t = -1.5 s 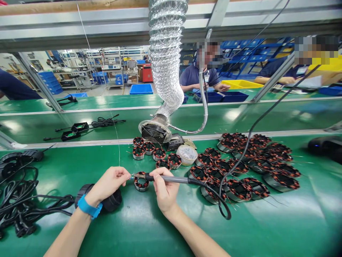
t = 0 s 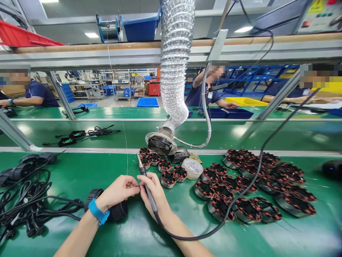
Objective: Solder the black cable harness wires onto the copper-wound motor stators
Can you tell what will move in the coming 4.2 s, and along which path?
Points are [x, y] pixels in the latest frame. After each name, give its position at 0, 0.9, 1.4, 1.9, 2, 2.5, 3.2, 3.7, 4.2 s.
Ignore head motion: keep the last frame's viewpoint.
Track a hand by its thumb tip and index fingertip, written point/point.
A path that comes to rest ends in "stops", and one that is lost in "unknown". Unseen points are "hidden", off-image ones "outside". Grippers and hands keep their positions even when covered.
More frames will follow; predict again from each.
soldering iron: [148, 189] [150, 194] [152, 192] [153, 190] [151, 191] [152, 189] [168, 197] [168, 196] [167, 194]
right hand: [144, 186]/[137, 176] [146, 194]/[139, 181] [145, 191]/[141, 179] [143, 192]/[144, 178] [142, 196]/[143, 177] [141, 192]/[144, 176] [159, 188]/[151, 192] [159, 187]/[152, 191] [159, 185]/[152, 186]

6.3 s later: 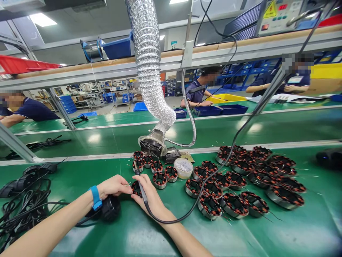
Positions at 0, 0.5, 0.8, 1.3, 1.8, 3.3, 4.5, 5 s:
left hand: [135, 191]/[126, 194] [132, 185]/[124, 190] [126, 188]/[121, 194] [134, 184]/[127, 190] [134, 183]/[127, 189] [134, 183]/[127, 191] [133, 183]/[128, 191] [132, 186]/[125, 187]

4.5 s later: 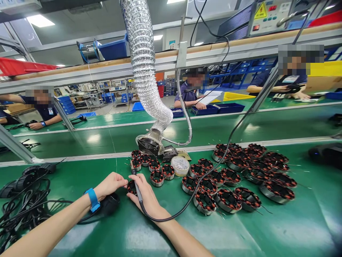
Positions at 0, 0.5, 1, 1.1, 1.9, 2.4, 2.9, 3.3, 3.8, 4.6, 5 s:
soldering iron: [137, 186] [137, 187] [136, 188] [136, 188] [137, 187] [136, 188] [142, 183] [151, 181] [148, 196] [142, 197] [137, 194]
copper-wound motor stator: [132, 188] [132, 188] [130, 189] [131, 189] [131, 188] [131, 188] [122, 166] stops
copper-wound motor stator: [157, 178] [157, 178] [157, 178] [157, 178] [157, 178] [157, 178] [157, 178] [157, 178] [145, 196] [134, 197] [131, 196]
black motor housing with cable harness: [109, 203] [109, 203] [109, 203] [109, 204] [108, 203] [109, 203] [107, 178] [103, 177] stops
black motor housing with cable harness: [90, 209] [90, 209] [90, 209] [90, 209] [90, 209] [90, 209] [90, 209] [83, 186] [67, 178] [88, 232] [88, 232]
left hand: [131, 181]/[126, 188] [130, 183]/[123, 185] [133, 181]/[125, 190] [134, 181]/[125, 190] [130, 183]/[121, 188] [130, 185]/[121, 186] [119, 154]/[117, 162] [94, 168]/[89, 177] [84, 174]/[75, 172] [120, 184]/[122, 183] [126, 187]/[122, 194]
right hand: [131, 196]/[129, 177] [131, 196]/[129, 177] [130, 197]/[128, 178] [131, 197]/[128, 178] [130, 197]/[128, 178] [130, 197]/[128, 178] [137, 183]/[134, 171] [148, 183]/[146, 174] [147, 199]/[138, 190] [137, 205]/[132, 189] [130, 208]/[127, 188]

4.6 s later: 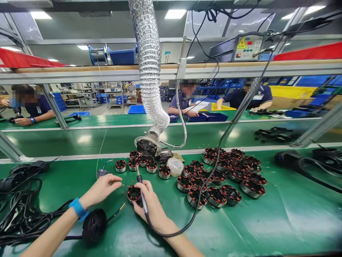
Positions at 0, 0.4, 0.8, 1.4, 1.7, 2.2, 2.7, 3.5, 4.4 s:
soldering iron: [142, 195] [137, 192] [140, 189] [139, 190] [139, 191] [139, 190] [143, 189] [135, 176] [133, 182]
black motor housing with cable harness: [95, 225] [95, 225] [95, 225] [95, 225] [95, 225] [95, 225] [94, 218] [100, 198] [102, 195]
left hand: [121, 182]/[123, 182] [128, 185]/[122, 192] [128, 179]/[125, 184] [129, 181]/[126, 187] [124, 202]/[121, 204] [128, 186]/[125, 196] [116, 213]/[118, 212] [122, 182]/[122, 183] [120, 178]/[121, 184]
right hand: [137, 202]/[134, 187] [130, 206]/[129, 186] [132, 205]/[131, 185] [132, 202]/[130, 186] [132, 202]/[130, 186] [132, 201]/[131, 186] [134, 197]/[135, 182] [125, 180]/[126, 170] [124, 183]/[125, 176]

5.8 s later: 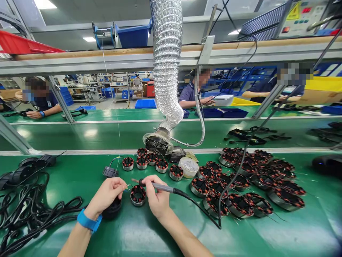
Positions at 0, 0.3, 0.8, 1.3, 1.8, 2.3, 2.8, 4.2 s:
soldering iron: [158, 186] [156, 190] [154, 191] [154, 192] [156, 190] [154, 191] [141, 187] [140, 187]
right hand: [148, 179]/[142, 184] [146, 185]/[140, 192] [144, 185]/[139, 192] [144, 186]/[139, 193] [147, 185]/[141, 190] [145, 185]/[139, 188] [136, 182]/[130, 175] [135, 190]/[129, 177]

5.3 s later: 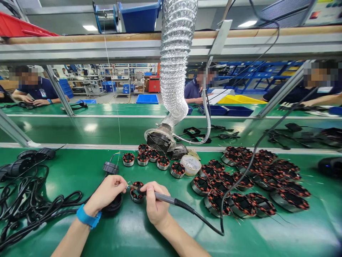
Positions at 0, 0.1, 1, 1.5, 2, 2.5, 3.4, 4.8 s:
soldering iron: [159, 196] [159, 196] [159, 192] [151, 190] [138, 189] [137, 191] [145, 192] [153, 194]
black motor housing with cable harness: [112, 204] [112, 204] [112, 204] [111, 204] [111, 204] [112, 203] [112, 206] [113, 212]
left hand: [129, 184]/[127, 190] [128, 184]/[127, 189] [129, 183]/[127, 189] [129, 183]/[127, 189] [131, 180]/[127, 191] [133, 188]/[129, 192] [133, 187]/[127, 193] [139, 192]/[131, 199]
right hand: [150, 186]/[141, 193] [150, 185]/[141, 192] [153, 182]/[143, 188] [143, 180]/[137, 176] [133, 186]/[127, 174] [135, 188]/[127, 177] [140, 193]/[133, 180] [143, 193]/[144, 178]

